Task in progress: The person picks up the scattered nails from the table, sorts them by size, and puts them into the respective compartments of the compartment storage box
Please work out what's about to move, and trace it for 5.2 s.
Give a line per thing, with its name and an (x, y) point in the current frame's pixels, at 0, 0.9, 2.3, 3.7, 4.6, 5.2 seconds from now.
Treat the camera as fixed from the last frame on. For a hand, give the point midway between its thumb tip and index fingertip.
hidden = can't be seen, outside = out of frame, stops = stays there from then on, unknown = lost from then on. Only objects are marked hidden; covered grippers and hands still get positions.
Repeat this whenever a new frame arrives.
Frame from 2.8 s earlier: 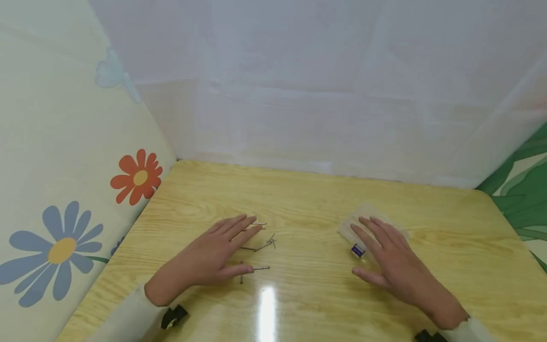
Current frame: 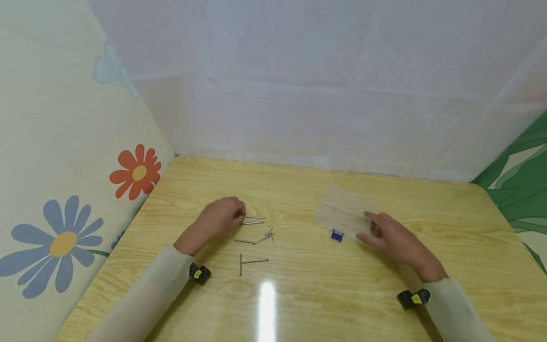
long metal nail: (254, 218) (271, 209) (328, 210) stops
long metal nail: (253, 223) hidden hidden (252, 224) (254, 223) (274, 214)
left hand: (234, 217) (248, 213) (291, 207) (232, 226) (231, 224) (253, 216)

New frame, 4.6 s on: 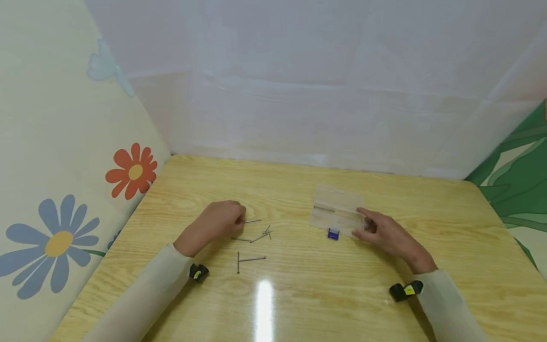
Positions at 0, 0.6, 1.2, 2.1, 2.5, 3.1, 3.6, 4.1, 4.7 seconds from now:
long metal nail: (251, 221) (271, 213) (303, 207) (324, 202) (326, 207) stops
left hand: (229, 223) (251, 214) (279, 206) (308, 203) (292, 206) (267, 223) (250, 243) (240, 259) (239, 259)

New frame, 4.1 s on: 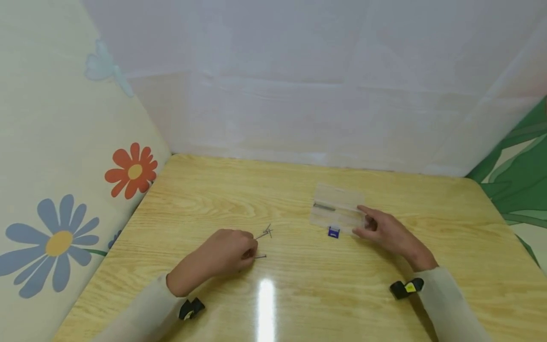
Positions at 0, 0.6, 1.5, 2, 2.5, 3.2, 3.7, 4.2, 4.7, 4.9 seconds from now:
long metal nail: (258, 256) (259, 258) (274, 237) (292, 228) (310, 212) (329, 203) (325, 206) stops
left hand: (239, 257) (238, 257) (251, 238) (272, 229) (287, 211) (309, 202) (309, 202) (289, 202) (262, 216) (250, 223)

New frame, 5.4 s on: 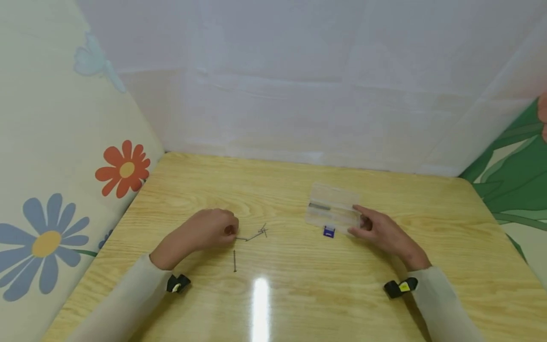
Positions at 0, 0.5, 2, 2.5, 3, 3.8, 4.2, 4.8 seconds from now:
medium metal nail: (240, 238) (239, 240) (292, 220) (311, 215) (322, 216) (318, 219) stops
left hand: (223, 236) (218, 238) (272, 219) (289, 213) (301, 213) (287, 216) (265, 226) (234, 242)

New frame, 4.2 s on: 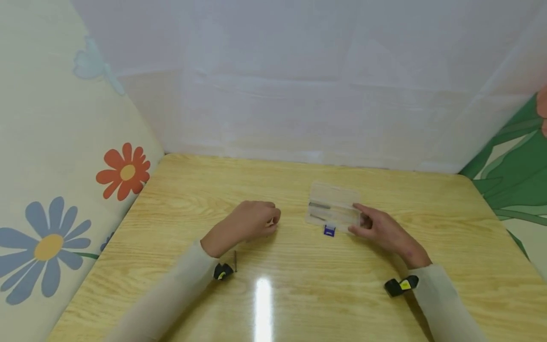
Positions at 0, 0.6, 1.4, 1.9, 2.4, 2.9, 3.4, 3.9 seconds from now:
medium metal nail: (235, 260) (235, 260) (235, 263) (239, 262) (244, 256) (250, 252) (268, 239) (291, 226)
left hand: (266, 226) (235, 243) (227, 254) (224, 256) (224, 256) (229, 252) (248, 240) (270, 226)

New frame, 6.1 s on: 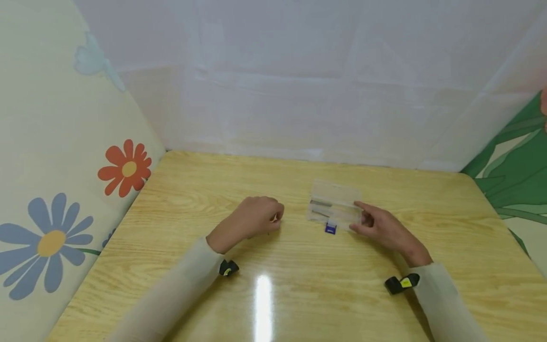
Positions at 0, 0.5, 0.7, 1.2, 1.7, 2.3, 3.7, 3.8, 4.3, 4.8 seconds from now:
medium metal nail: hidden hidden hidden (260, 232) (259, 236) (260, 235) (308, 220) (311, 219) (321, 217) (323, 215)
left hand: (269, 222) (247, 230) (243, 232) (242, 236) (240, 237) (239, 235) (283, 220) (285, 219) (296, 213) (305, 211)

